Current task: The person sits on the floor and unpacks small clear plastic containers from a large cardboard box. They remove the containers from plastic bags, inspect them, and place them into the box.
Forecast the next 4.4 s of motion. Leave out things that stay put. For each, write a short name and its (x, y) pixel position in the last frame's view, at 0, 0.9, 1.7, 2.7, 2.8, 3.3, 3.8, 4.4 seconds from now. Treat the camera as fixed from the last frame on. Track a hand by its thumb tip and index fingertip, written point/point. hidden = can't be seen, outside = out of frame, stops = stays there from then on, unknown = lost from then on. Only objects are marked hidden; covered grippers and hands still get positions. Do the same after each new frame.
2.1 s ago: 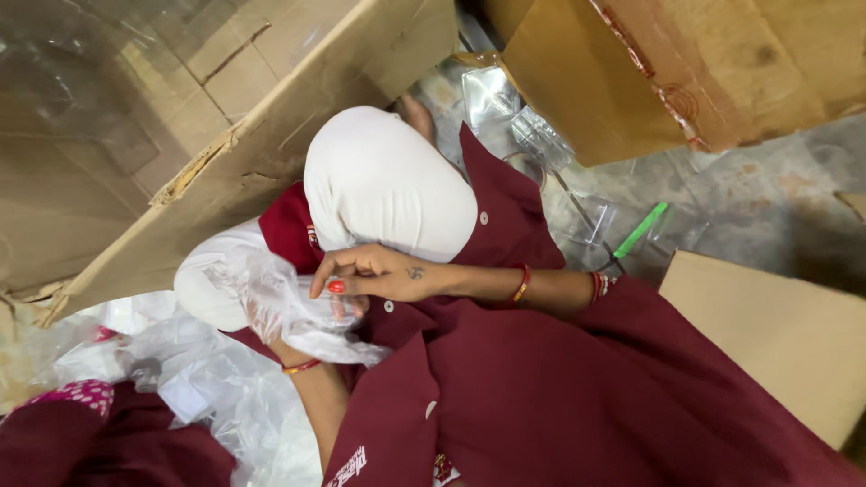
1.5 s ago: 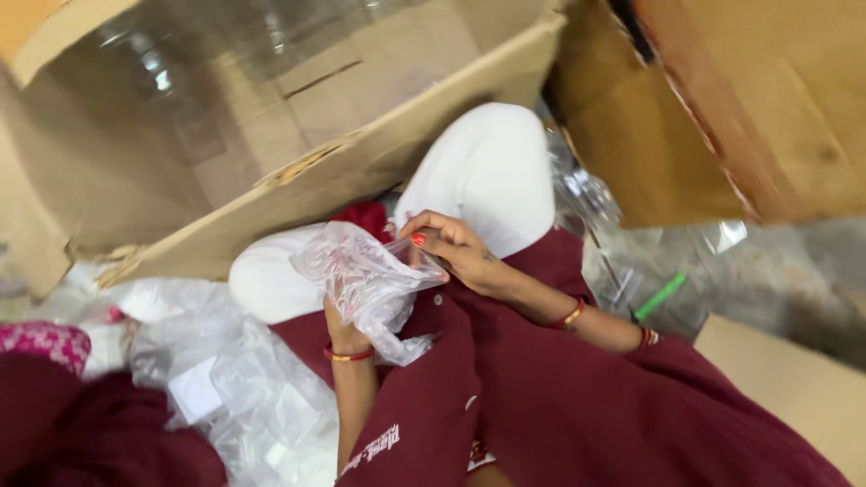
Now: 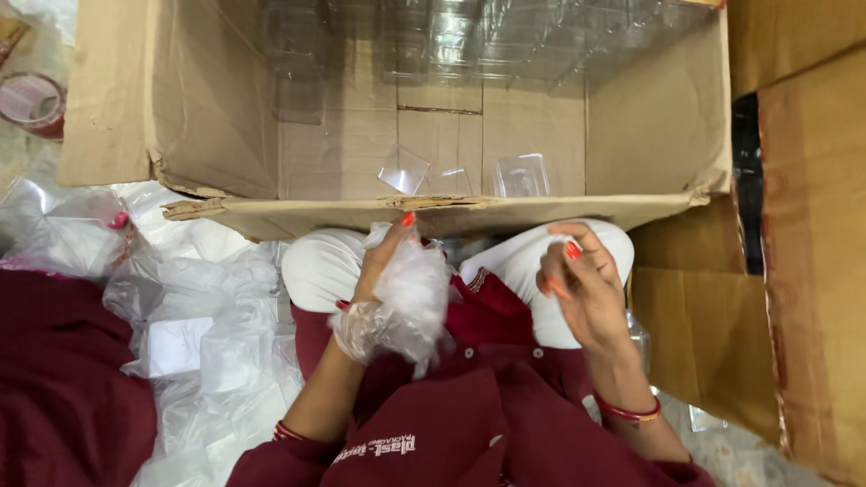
bunch of thin plastic bags: (403, 300) (339, 162) (299, 118) (291, 322) (270, 348) (293, 376) (298, 378) (328, 387)
thin clear plastic bag: hidden (443, 99) (324, 68) (333, 278) (327, 317) (328, 366) (337, 346) (346, 312)
small clear plastic container: hidden hidden hidden (331, 223) (321, 258) (313, 300) (322, 305) (334, 298)
left hand: (424, 259)/(429, 257) (381, 61)/(396, 48) (301, 28)/(281, 20) (270, 237)/(292, 210) (269, 275)/(289, 248) (276, 313)/(281, 285) (293, 300)/(301, 275) (290, 314)/(291, 292)
right hand: (575, 251)/(549, 236) (484, 39)/(477, 35) (341, 29)/(340, 28) (384, 225)/(378, 195) (368, 259)/(364, 229) (342, 323)/(324, 283) (341, 275)/(328, 263) (358, 288)/(345, 264)

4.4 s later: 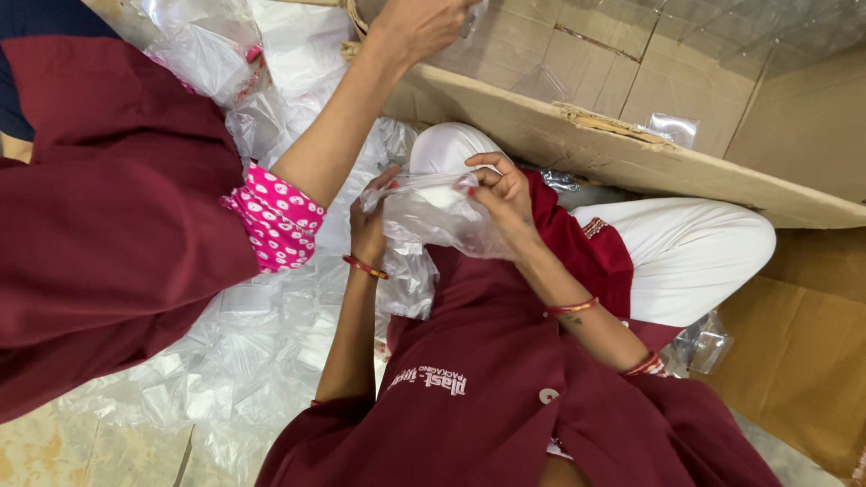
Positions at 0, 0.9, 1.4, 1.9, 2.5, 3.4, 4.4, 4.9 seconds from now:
bunch of thin plastic bags: (403, 277) (413, 298) (418, 271) (317, 179) (336, 144) (470, 231) (505, 227) (521, 229)
thin clear plastic bag: (447, 214) (438, 251) (470, 238) (371, 168) hidden hidden hidden hidden
small clear plastic container: (440, 196) (436, 249) (465, 240) (373, 175) hidden hidden hidden hidden
thin clear plastic bag: hidden hidden hidden hidden (536, 88) (516, 174) (573, 182) (596, 230)
left hand: (391, 197)/(396, 177) (393, 241)/(398, 227) (417, 199)/(436, 208) (351, 147)/(358, 172) (346, 115)/(344, 104) (478, 144)/(468, 173) (565, 205)/(565, 188) (574, 245)/(579, 179)
right hand: (471, 193)/(468, 164) (463, 230)/(449, 221) (487, 195)/(485, 181) (544, 84)/(536, 73) (525, 107)/(511, 98) (563, 160)/(547, 183) (636, 182)/(611, 141) (633, 196)/(645, 168)

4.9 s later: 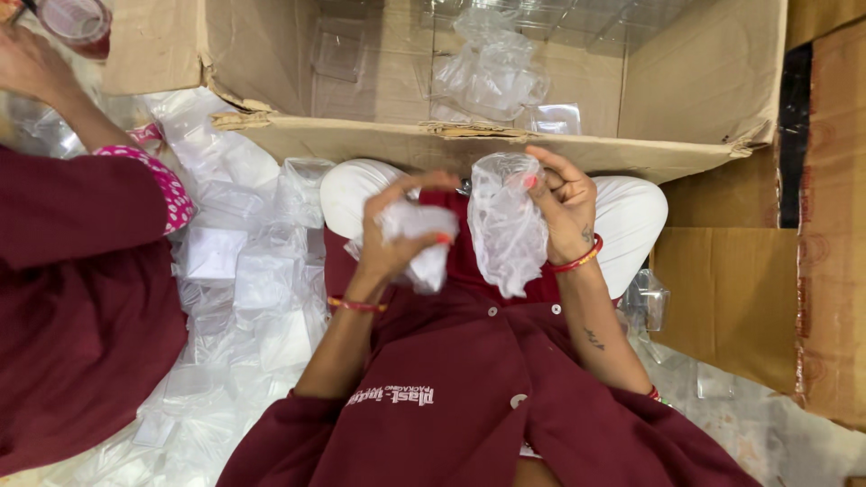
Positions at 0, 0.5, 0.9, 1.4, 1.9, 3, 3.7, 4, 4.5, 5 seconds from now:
bunch of thin plastic bags: (413, 241) (436, 228) (429, 197) (387, 224) (377, 232) (342, 102) (271, 82) (246, 236) (191, 259) (209, 211)
thin clear plastic bag: (507, 223) (507, 199) (486, 213) (500, 204) (453, 170) (365, 96) (341, 97) (325, 227) (256, 265) hidden
left hand: (465, 244)/(453, 181) (478, 186)/(483, 168) (465, 169)/(463, 162) (445, 170)/(448, 181) (399, 108)/(420, 119) (337, 75)/(330, 81) (287, 34)/(303, 37) (250, 202)/(266, 194) (204, 235)/(197, 229) (226, 185)/(215, 168)
right hand: (528, 184)/(533, 155) (542, 162)/(534, 159) (511, 157)/(510, 167) (537, 115)/(533, 125) (484, 92)/(475, 90) (388, 112)/(375, 88) (385, 45)/(370, 14) (349, 166)/(338, 144) (382, 218)/(363, 206) (502, 76)/(501, 40)

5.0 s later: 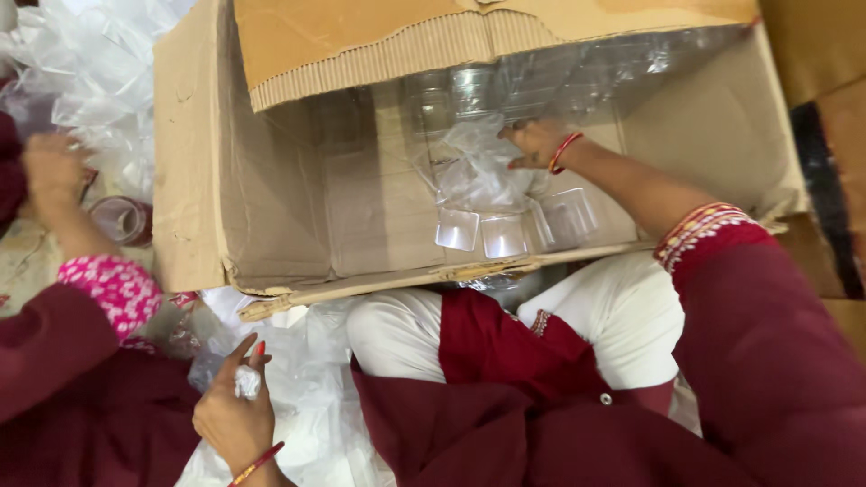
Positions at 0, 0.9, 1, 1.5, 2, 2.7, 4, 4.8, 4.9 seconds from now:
bunch of thin plastic bags: (249, 383) (448, 322) (445, 319) (468, 374) (490, 374) (369, 223) (510, 349) (519, 378) (518, 383)
thin clear plastic bag: (480, 162) (487, 316) (493, 339) (517, 360) (566, 337) (454, 171) (540, 335) hidden hidden
clear plastic box: hidden hidden hidden hidden hidden hidden (511, 283) (515, 324) (514, 325)
clear plastic lid: hidden hidden hidden hidden hidden hidden (643, 319) (585, 311) (619, 322)
left hand: (261, 352)/(250, 338) (462, 261)/(456, 232) (471, 266)/(473, 243) (474, 278)/(482, 285) (523, 285)/(529, 278) (417, 146)/(409, 140) (487, 320)/(503, 242) (476, 311)/(531, 298) (479, 310)/(526, 292)
right hand: (505, 168)/(496, 136) (520, 376)/(512, 363) (531, 429)/(519, 388) (575, 290)/(573, 294) (629, 248)/(623, 245) (554, 73)/(568, 39) (679, 300)/(638, 236) (649, 349)/(610, 254) (675, 343)/(604, 258)

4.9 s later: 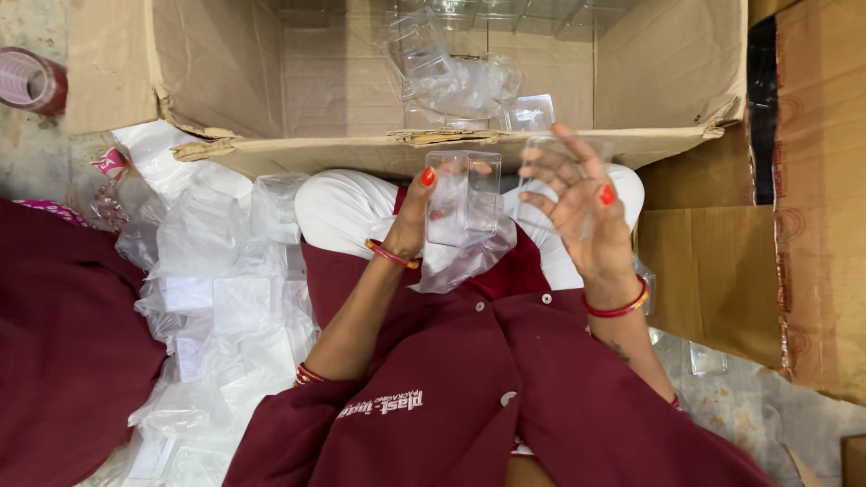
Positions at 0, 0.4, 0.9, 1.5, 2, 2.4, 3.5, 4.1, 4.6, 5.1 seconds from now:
bunch of thin plastic bags: (460, 250) (444, 254) (442, 239) (440, 242) (427, 235) (453, 245) (451, 246) (415, 222) (350, 134) (299, 65)
clear plastic box: (463, 196) (473, 200) (489, 205) (490, 208) (510, 191) (505, 205) (511, 190) (537, 190) (560, 82) (547, 135)
clear plastic lid: (558, 183) (526, 204) hidden hidden hidden hidden hidden hidden hidden hidden
left hand: (431, 170)/(478, 170) (442, 181)/(481, 174) (482, 201)/(468, 170) (481, 197)/(475, 170) (510, 246)/(490, 149) (492, 197)/(492, 171) (504, 225)/(502, 175) (492, 201)/(491, 176) unknown
right hand: (602, 188)/(554, 129) (556, 202)/(523, 150) (512, 220)/(513, 158) (507, 222)/(507, 161) (538, 198)/(520, 157) (511, 228)/(524, 153) (530, 198)/(542, 155) (566, 189)/(563, 167) (571, 77)/(560, 52) (552, 81)/(541, 76)

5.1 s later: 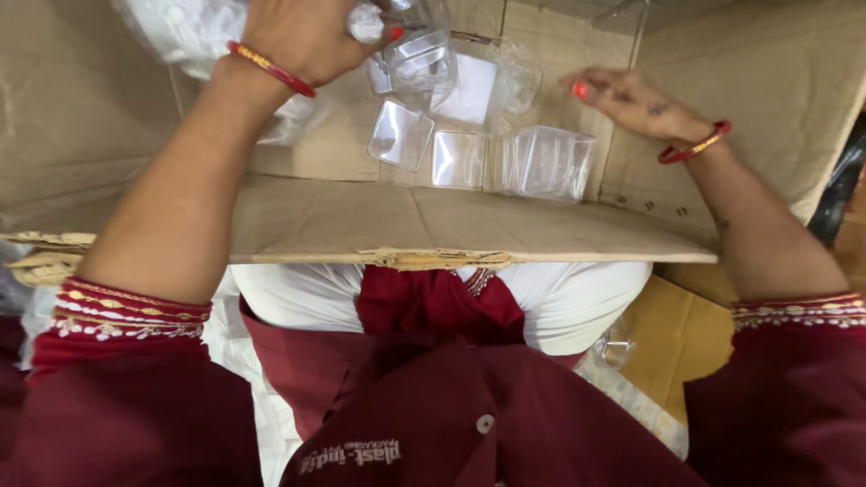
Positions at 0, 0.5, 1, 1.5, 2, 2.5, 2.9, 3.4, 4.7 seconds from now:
bunch of thin plastic bags: (216, 47) (487, 308) (480, 193) (426, 150) (432, 253) (52, 437) (55, 415) (412, 416) (445, 149)
thin clear plastic bag: hidden (588, 257) (641, 150) (526, 133) (570, 302) (173, 350) hidden hidden hidden
thin clear plastic bag: hidden hidden hidden hidden hidden hidden hidden (466, 371) (532, 124)
left hand: (394, 39)/(383, 12) (669, 221)/(699, 197) (585, 64)/(593, 69) (505, 123)/(485, 114) (527, 217)/(519, 194) (83, 364)/(115, 350) (81, 287)/(74, 289) (458, 351)/(480, 313) (515, 108)/(496, 97)
right hand: (574, 98)/(559, 80) (680, 214)/(649, 187) (734, 108)/(759, 41) (564, 146)/(553, 105) (675, 263)/(718, 244) (418, 394)/(399, 383) (425, 406)/(411, 387) (469, 358)/(476, 318) (568, 123)/(550, 89)

